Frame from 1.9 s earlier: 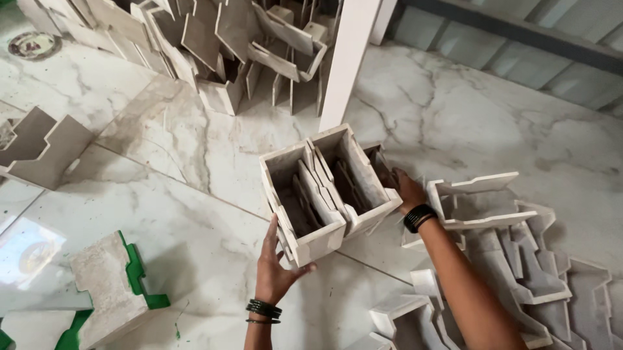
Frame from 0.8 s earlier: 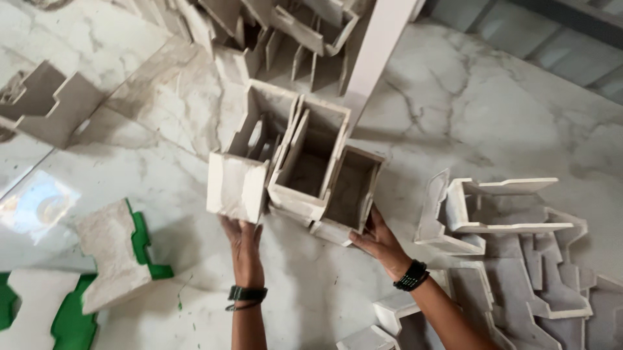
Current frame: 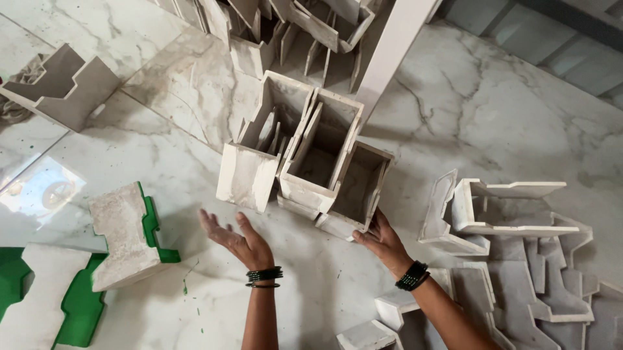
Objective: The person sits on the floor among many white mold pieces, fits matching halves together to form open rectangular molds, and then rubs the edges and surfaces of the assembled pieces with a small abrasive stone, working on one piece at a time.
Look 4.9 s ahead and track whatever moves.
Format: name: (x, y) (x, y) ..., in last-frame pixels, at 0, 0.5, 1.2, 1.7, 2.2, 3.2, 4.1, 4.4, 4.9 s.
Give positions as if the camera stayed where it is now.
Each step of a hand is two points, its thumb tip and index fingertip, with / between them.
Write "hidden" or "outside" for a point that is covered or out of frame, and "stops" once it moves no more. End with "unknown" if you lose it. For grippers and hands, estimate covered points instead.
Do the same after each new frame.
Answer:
white U-shaped mold half: hidden hidden hidden hidden outside outside (375, 348) (406, 327) (412, 336)
long white open rectangular mold: hidden hidden hidden hidden hidden outside outside (470, 343) outside
left hand: (245, 214)/(205, 209) (257, 176)/(220, 154) (246, 130)/(269, 136) (250, 269)/(241, 243) (248, 293)/(231, 263) (245, 285)/(231, 258) outside/(369, 332) outside/(375, 314) outside
right hand: (355, 234)/(369, 200) (352, 241)/(363, 208) (361, 240)/(367, 221) (350, 245)/(369, 209) (341, 312)/(344, 284) outside outside outside outside

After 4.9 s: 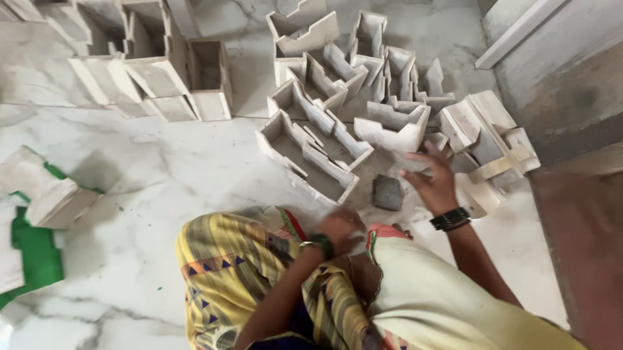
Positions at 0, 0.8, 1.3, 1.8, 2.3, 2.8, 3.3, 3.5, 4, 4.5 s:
white U-shaped mold half with streaked side: (324, 181) (324, 181) (324, 181) (319, 179) (316, 179) (304, 204) (330, 178) (354, 158) (332, 172) (315, 160)
dark grey abrasive pad: (387, 192) (387, 192) (387, 192) (378, 186) (371, 183) (318, 213) (364, 169) (388, 158) (356, 171) (340, 189)
left hand: (360, 240)/(360, 233) (361, 260)/(357, 255) (322, 233)/(318, 233) (346, 207)/(331, 191) (325, 201)/(318, 198) (291, 199)/(296, 201) (298, 202)/(310, 200) (307, 183)/(311, 152) (292, 188)/(320, 172) (291, 196)/(306, 185)
right hand: (403, 173)/(409, 156) outside (480, 153)/(467, 140) (367, 188)/(375, 166) (367, 193)/(368, 171) (315, 237)/(313, 213) (382, 169)/(359, 156) (394, 172)/(386, 148) (357, 199)/(351, 176) (350, 215)/(345, 189)

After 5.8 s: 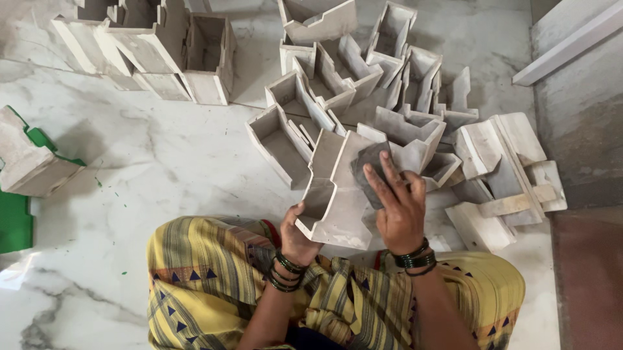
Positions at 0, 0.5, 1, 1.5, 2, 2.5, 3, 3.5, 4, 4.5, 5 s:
white U-shaped mold half with streaked side: (339, 192) (334, 195) (308, 178) (308, 171) (332, 185) (343, 187) (345, 185) (321, 176) (335, 184) (355, 202) (337, 189)
dark grey abrasive pad: (373, 171) (382, 165) (368, 173) (330, 194) (333, 220) (399, 167) (420, 171) (313, 222) (323, 205) (415, 170) (389, 177)
left hand: (300, 202)/(322, 192) (300, 204)/(319, 195) (284, 191)/(289, 155) (305, 203)/(291, 162) (324, 222)/(301, 172) (338, 226)/(320, 179) (337, 236)/(282, 168) (319, 221)/(264, 169) (330, 237)/(285, 176) (335, 249)/(301, 172) (325, 218)/(290, 170)
right hand: (391, 197)/(370, 170) (401, 188)/(380, 164) (389, 188)/(362, 173) (350, 212)/(331, 198) (342, 231)/(338, 220) (401, 181)/(400, 163) (402, 182)/(402, 172) (316, 242)/(312, 210) (349, 227)/(327, 197) (403, 179)/(403, 164) (388, 192)/(386, 161)

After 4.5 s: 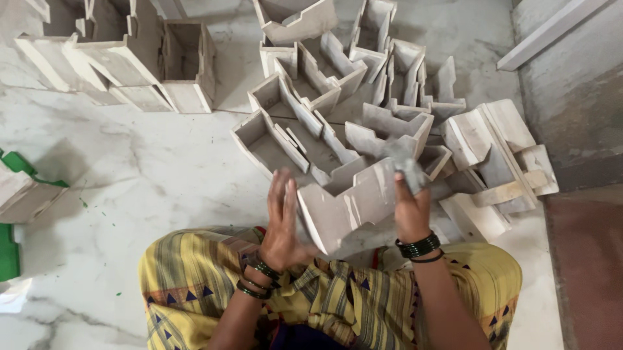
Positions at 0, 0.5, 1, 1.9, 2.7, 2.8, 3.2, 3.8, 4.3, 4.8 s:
white U-shaped mold half with streaked side: (349, 202) (330, 191) (307, 183) (320, 182) (327, 199) (330, 199) (326, 193) (345, 205) (344, 217) (345, 212)
dark grey abrasive pad: (406, 165) (380, 176) (371, 181) (305, 254) (357, 186) (383, 172) (353, 193) (344, 237) (357, 212) (414, 187)
left hand: (332, 251)/(291, 177) (319, 221)/(281, 175) (313, 221)/(265, 173) (310, 215)/(272, 178) (316, 236)/(314, 204) (315, 235)/(313, 206) (314, 230)/(322, 224) (321, 247)/(331, 244) (316, 237)/(343, 246) (311, 230)/(329, 229)
right hand: (395, 175)/(394, 160) (381, 191)/(377, 160) (391, 190)/(360, 168) (309, 260)/(299, 242) (385, 202)/(355, 178) (400, 193)/(377, 162) (378, 204)/(344, 184) (366, 258)/(333, 227) (381, 226)/(352, 196) (412, 195)/(410, 173)

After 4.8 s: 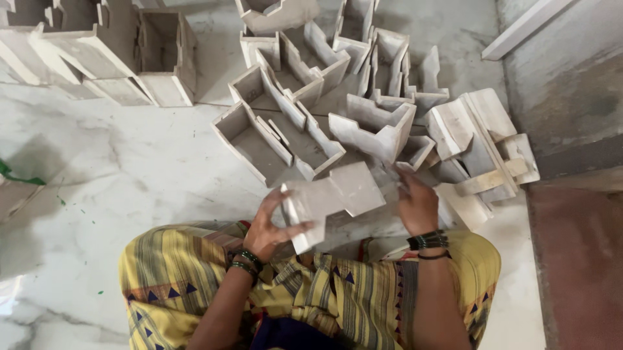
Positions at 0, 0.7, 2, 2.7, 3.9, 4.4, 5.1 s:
white U-shaped mold half with streaked side: (331, 204) (316, 193) (279, 170) (265, 166) (337, 207) (295, 181) (294, 178)
dark grey abrasive pad: (399, 178) (395, 180) (359, 183) (373, 178) (306, 189) (292, 227) (328, 198)
left hand: (297, 223)/(315, 221) (297, 238)/(293, 202) (245, 206)/(285, 195) (243, 207)/(281, 194) (281, 210)/(303, 203) (248, 197)/(272, 187) (248, 190)/(270, 182)
right hand: (397, 186)/(395, 164) (395, 183)/(391, 166) (351, 193)/(357, 184) (375, 183)/(369, 181) (317, 231)/(317, 221) (309, 233)/(288, 221) (329, 210)/(309, 196)

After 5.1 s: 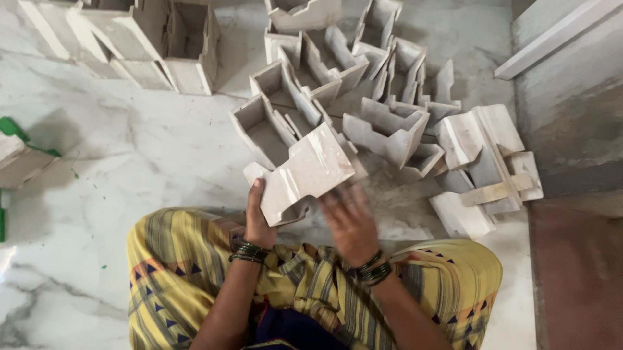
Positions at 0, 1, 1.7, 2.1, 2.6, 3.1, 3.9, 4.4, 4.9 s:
white U-shaped mold half with streaked side: (304, 175) (326, 187) (326, 184) (353, 214) (354, 216) (296, 170) (331, 180) (296, 159) (315, 176)
dark grey abrasive pad: (336, 197) (313, 222) (331, 224) (326, 196) (332, 192) (348, 203) (392, 191) (307, 217) (378, 182)
left hand: (258, 182)/(279, 177) (276, 189)/(296, 187) (278, 192)/(293, 183) (301, 211)/(316, 196) (311, 216)/(308, 191) (262, 194)/(266, 180) (314, 223)/(284, 179) (296, 206)/(257, 177) (312, 218)/(271, 178)
right hand: (336, 209)/(318, 194) (320, 233)/(311, 217) (349, 211)/(326, 208) (375, 215)/(350, 216) (385, 214)/(355, 210) (372, 198)/(359, 199) (383, 199)/(404, 172) (318, 235)/(305, 207) (384, 205)/(365, 177)

